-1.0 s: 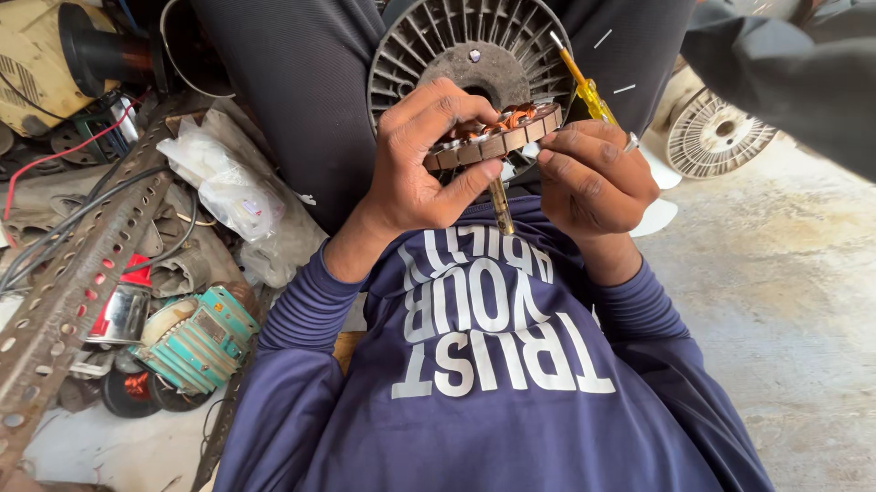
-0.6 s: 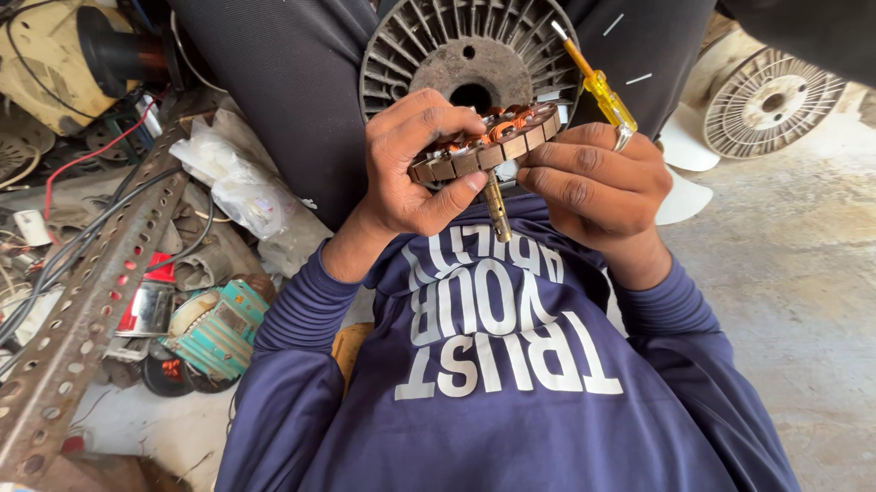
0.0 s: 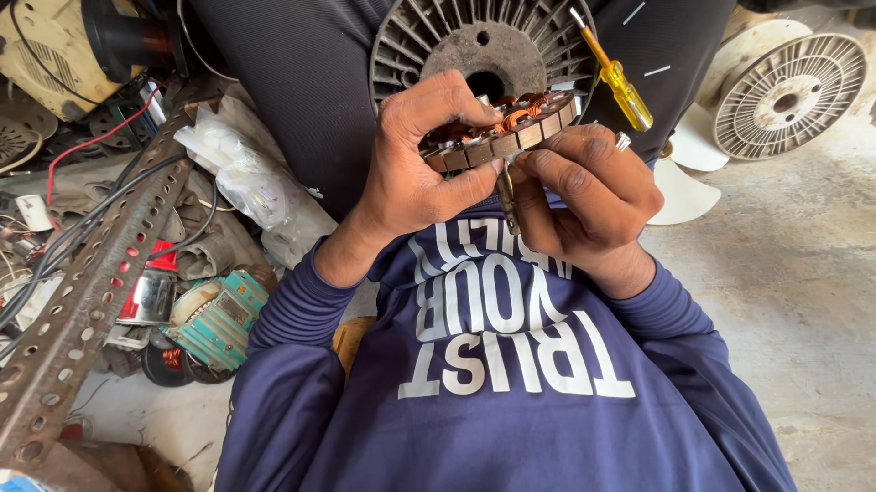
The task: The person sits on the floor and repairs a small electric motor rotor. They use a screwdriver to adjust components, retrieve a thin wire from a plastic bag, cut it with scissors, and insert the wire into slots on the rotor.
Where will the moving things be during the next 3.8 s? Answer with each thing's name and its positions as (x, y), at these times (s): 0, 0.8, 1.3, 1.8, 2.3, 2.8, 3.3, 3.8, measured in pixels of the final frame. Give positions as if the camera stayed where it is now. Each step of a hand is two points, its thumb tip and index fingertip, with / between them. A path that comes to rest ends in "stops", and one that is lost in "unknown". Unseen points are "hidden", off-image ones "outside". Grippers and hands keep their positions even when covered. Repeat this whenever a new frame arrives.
motor rotor with copper windings: (498, 133) (496, 145) (488, 134) (488, 139) (490, 142) (491, 141) (490, 143) (490, 169)
left hand: (496, 162)/(490, 130) (501, 166)/(496, 135) (484, 175)/(483, 129) (497, 194)/(485, 141) (498, 189)/(492, 158) (509, 191)/(487, 153) (484, 170)/(480, 126) (478, 195)/(464, 155)
right hand: (522, 160)/(531, 157) (523, 169)/(512, 155) (504, 160)/(522, 152) (523, 173)/(560, 165) (524, 171)/(565, 182) (519, 165)/(560, 194) (511, 150)/(514, 158) (538, 181)/(540, 148)

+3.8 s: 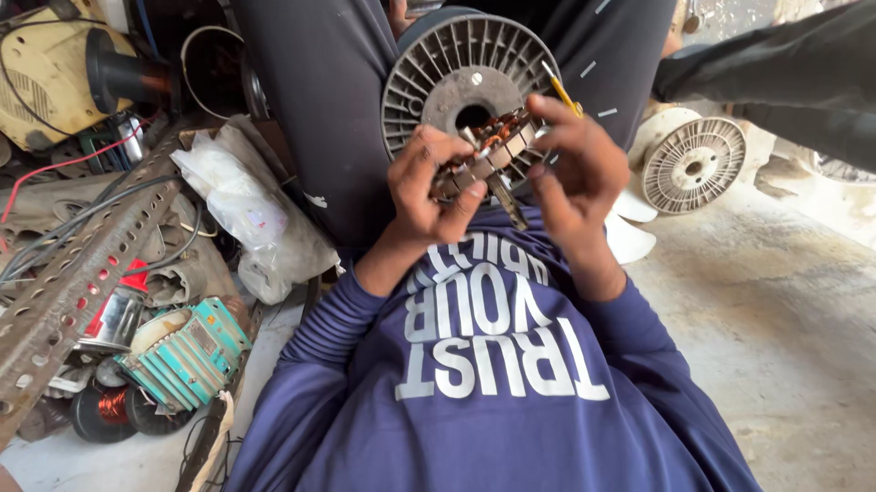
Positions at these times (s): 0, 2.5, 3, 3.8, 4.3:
motor rotor with copper windings: (489, 154) (481, 106) stops
orange-handled scissors: hidden (735, 44) (635, 159) (515, 219) (511, 216)
left hand: (478, 177)/(466, 145) (481, 175)/(481, 159) (501, 176)/(497, 167) (479, 173)/(478, 161) (490, 177)/(489, 167)
right hand: (530, 162)/(531, 133) (730, 42)/outside (618, 182)/(628, 138) (507, 248)/(511, 212) (496, 242)/(502, 200)

